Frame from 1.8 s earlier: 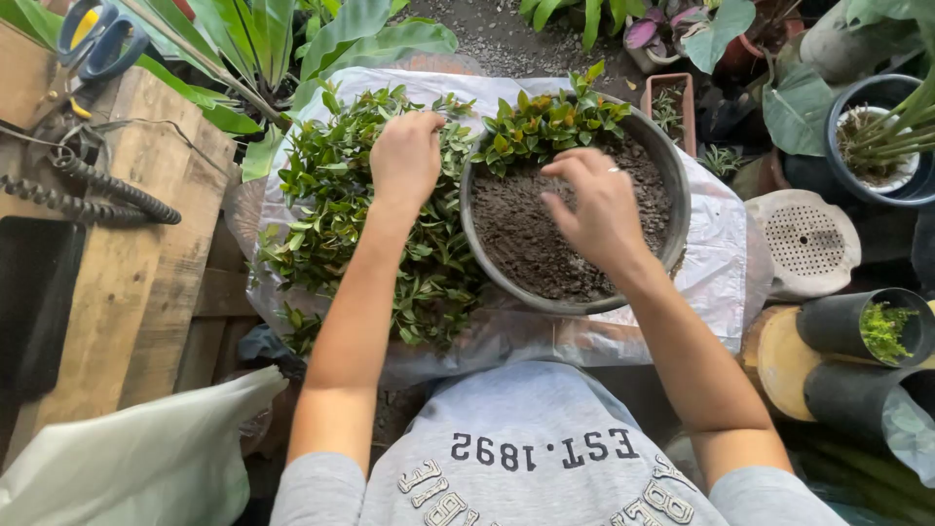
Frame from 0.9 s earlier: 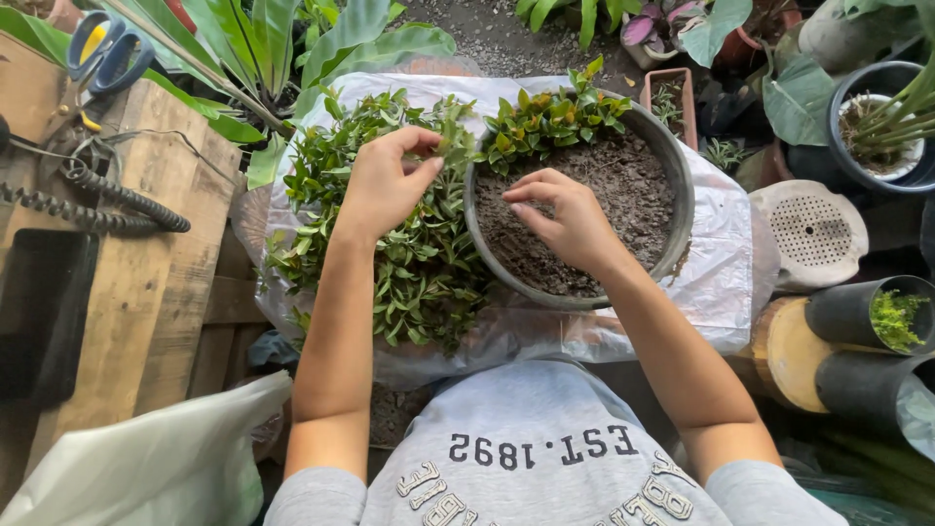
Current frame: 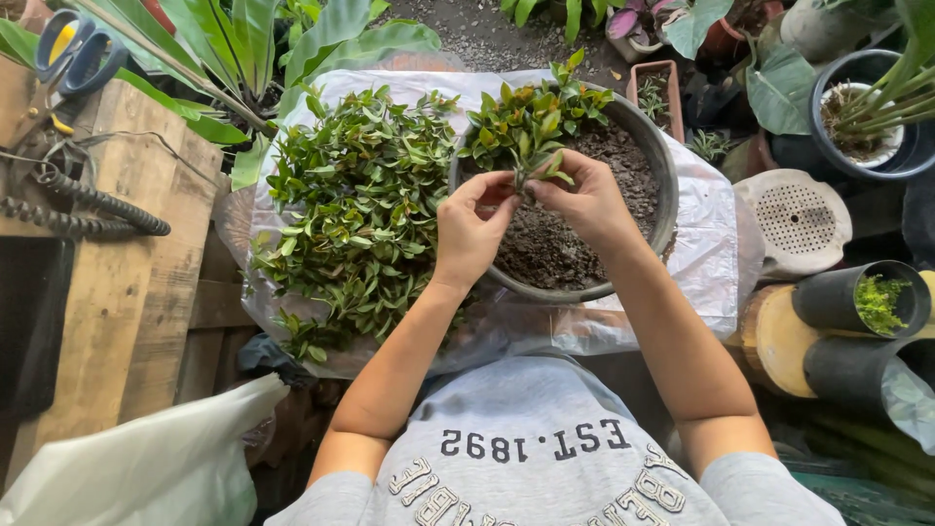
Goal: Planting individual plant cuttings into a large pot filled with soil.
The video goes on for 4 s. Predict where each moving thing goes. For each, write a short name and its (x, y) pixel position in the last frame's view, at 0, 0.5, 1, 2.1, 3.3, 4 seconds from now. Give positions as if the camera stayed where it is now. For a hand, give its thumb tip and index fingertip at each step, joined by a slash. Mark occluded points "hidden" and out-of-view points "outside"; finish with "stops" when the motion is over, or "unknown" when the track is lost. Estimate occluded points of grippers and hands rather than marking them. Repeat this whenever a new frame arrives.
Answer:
leafy green plant cutting: (533, 165) (564, 181) (593, 195) (523, 131) (508, 141) hidden
left hand: (516, 196)/(514, 175) (530, 215)/(538, 197) (548, 223)/(554, 208) (512, 205)/(512, 185) (507, 200)/(505, 191) (503, 197)/(498, 189)
right hand: (533, 186)/(535, 179) (551, 203)/(552, 179) (576, 210)/(579, 195) (531, 142)/(525, 128) (524, 158)/(521, 144) (543, 178)/(543, 174)

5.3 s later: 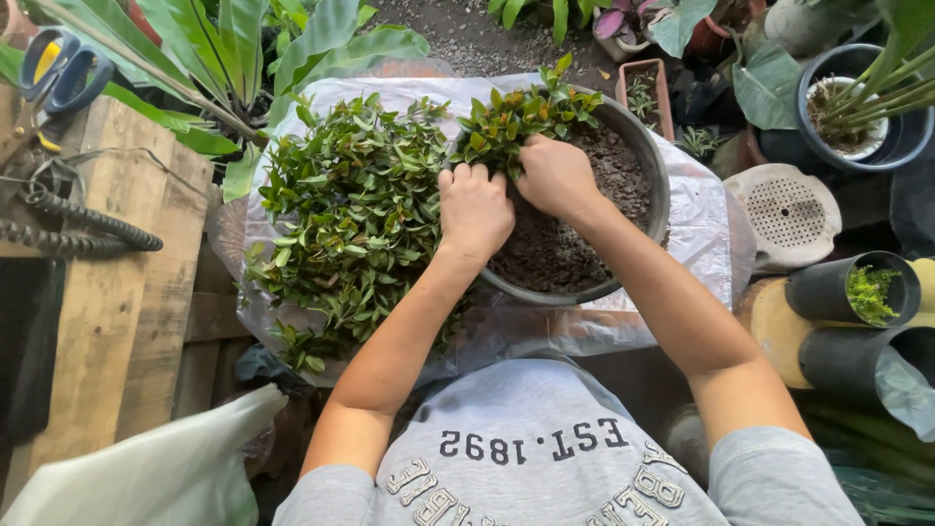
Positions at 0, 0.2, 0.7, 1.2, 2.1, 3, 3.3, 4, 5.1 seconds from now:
leafy green plant cutting: hidden hidden hidden hidden (508, 154) (545, 139) (565, 120) (535, 138) (512, 139)
left hand: (502, 196)/(496, 190) (504, 198)/(496, 193) (497, 193)/(496, 176) (422, 164)/(436, 151) (474, 164)/(475, 152) (512, 163)/(514, 159) (520, 195)/(519, 177) (505, 191)/(510, 160) (494, 185)/(500, 163)
right hand: (523, 173)/(529, 170) (524, 174)/(526, 171) (521, 176)/(521, 167) (515, 164)/(518, 157) (519, 156)/(518, 147) (535, 148)/(536, 135) (555, 129)/(562, 117) (534, 149)/(541, 132) (527, 147)/(522, 136)

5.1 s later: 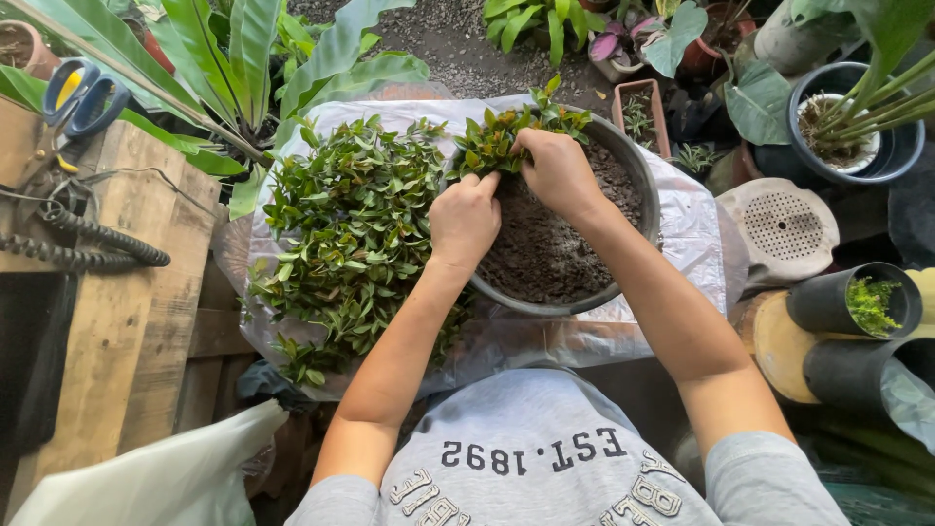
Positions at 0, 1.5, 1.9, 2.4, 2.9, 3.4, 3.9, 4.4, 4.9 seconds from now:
left hand: (492, 197)/(497, 176) (503, 207)/(505, 197) (510, 203)/(527, 167) (504, 204)/(506, 156) (509, 219)/(507, 181) (509, 222)/(504, 204) (416, 233)/(407, 211) (391, 212)/(392, 204) (433, 200)/(436, 186)
right hand: (523, 160)/(518, 149) (516, 173)/(514, 150) (547, 181)/(542, 174) (524, 189)/(528, 187) (526, 187)/(529, 187) (524, 191)/(522, 186) (530, 197)/(535, 188) (487, 214)/(488, 204) (460, 230)/(459, 201)

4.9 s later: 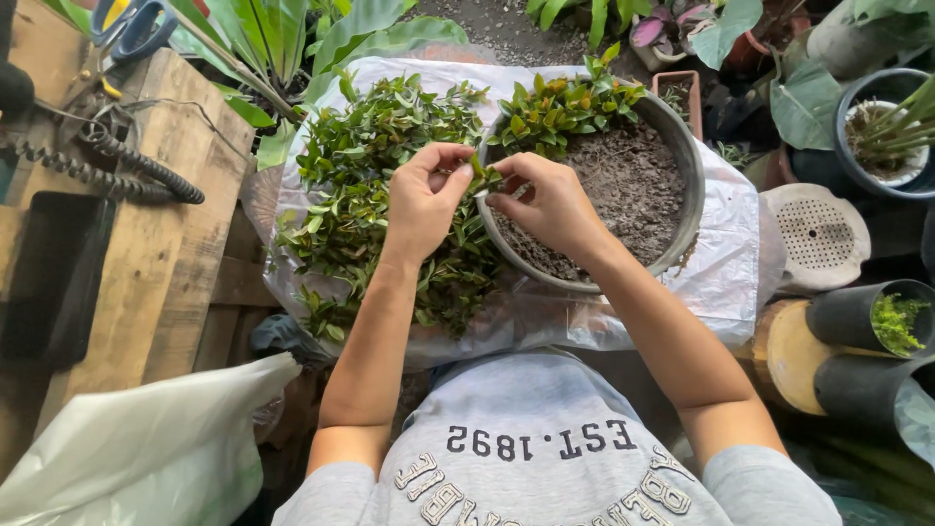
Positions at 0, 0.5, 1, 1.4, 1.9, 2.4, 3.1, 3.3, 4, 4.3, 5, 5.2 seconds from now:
leafy green plant cutting: (482, 175) (549, 160) (518, 137) (504, 140) (495, 143) (493, 146) hidden hidden hidden hidden hidden hidden
leafy green plant cutting: hidden hidden hidden hidden hidden hidden hidden hidden hidden hidden (484, 165) (515, 170)
left hand: (466, 169)/(470, 154) (501, 170)/(502, 153) (488, 187)/(488, 176) (490, 190)/(491, 176) (489, 189)/(487, 179) (491, 192)/(487, 178) (498, 194)/(494, 172) (497, 194)/(492, 174) (491, 192)/(490, 178) (396, 180)/(387, 162) (431, 189)/(428, 182) (470, 196)/(470, 190)
right hand: (491, 201)/(493, 171) (540, 178)/(546, 167) (511, 149)/(522, 134) (500, 154)/(513, 141) (497, 160)/(509, 151) (499, 164)/(509, 155) (519, 179)/(518, 179) (518, 179)/(520, 181) (516, 185)/(513, 181) (515, 181)/(510, 166) (488, 226)/(477, 215) (495, 198)/(486, 163)

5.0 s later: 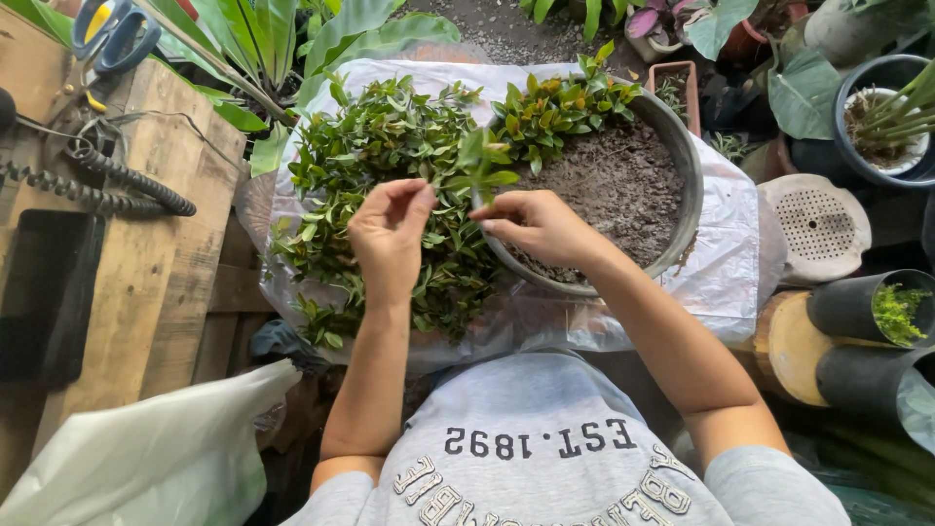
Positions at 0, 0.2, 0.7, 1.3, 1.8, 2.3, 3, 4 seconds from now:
leafy green plant cutting: (481, 167) (511, 172) (553, 125) (508, 133) (505, 137) (503, 142) hidden hidden
left hand: (427, 191)/(424, 184) (467, 198)/(467, 192) (479, 181)/(482, 165) (492, 190)/(494, 158) (492, 191)/(495, 160) (489, 187)/(491, 160) (496, 187)/(500, 153) (505, 193)/(497, 175)
right hand: (485, 228)/(474, 217) (492, 200)/(482, 164) (543, 136)/(544, 130) (516, 146)/(518, 128) (515, 149)/(517, 133) (516, 159)/(517, 147) (527, 198)/(516, 181) (531, 188)/(534, 182)

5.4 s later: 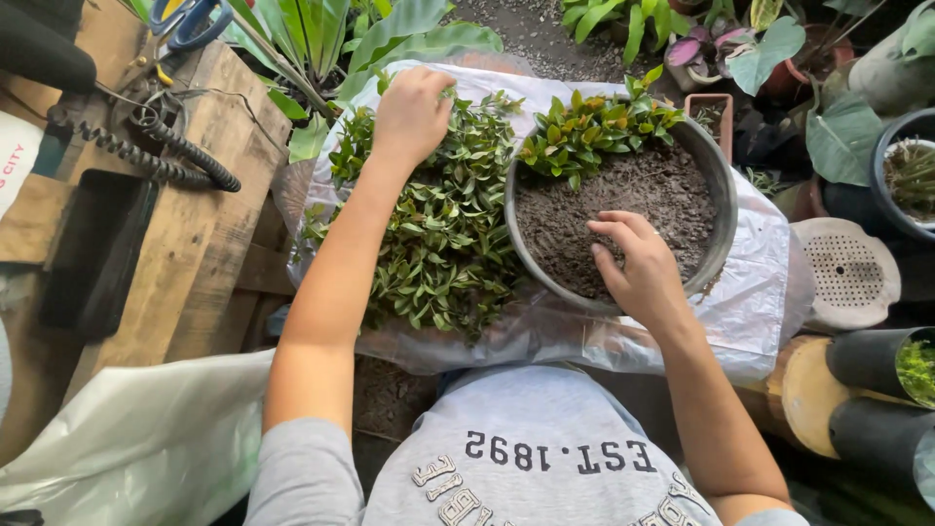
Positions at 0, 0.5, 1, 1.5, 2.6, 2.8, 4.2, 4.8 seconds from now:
leafy green plant cutting: hidden (502, 124) (622, 198) (633, 167) (577, 161) hidden hidden hidden
left hand: (446, 99)/(448, 85) (492, 103)/(500, 91) (583, 221)/(589, 209) (578, 228)/(593, 203) (555, 217)/(568, 192) (557, 214)/(568, 194) (560, 214)/(558, 204) (559, 217)/(556, 211)
right hand: (595, 248)/(593, 224) (607, 244)/(603, 226) (624, 212)/(624, 196) (626, 178)/(633, 173) (586, 175)/(585, 163) (588, 175)/(593, 153) (595, 187)/(606, 175) (589, 197)/(589, 189)

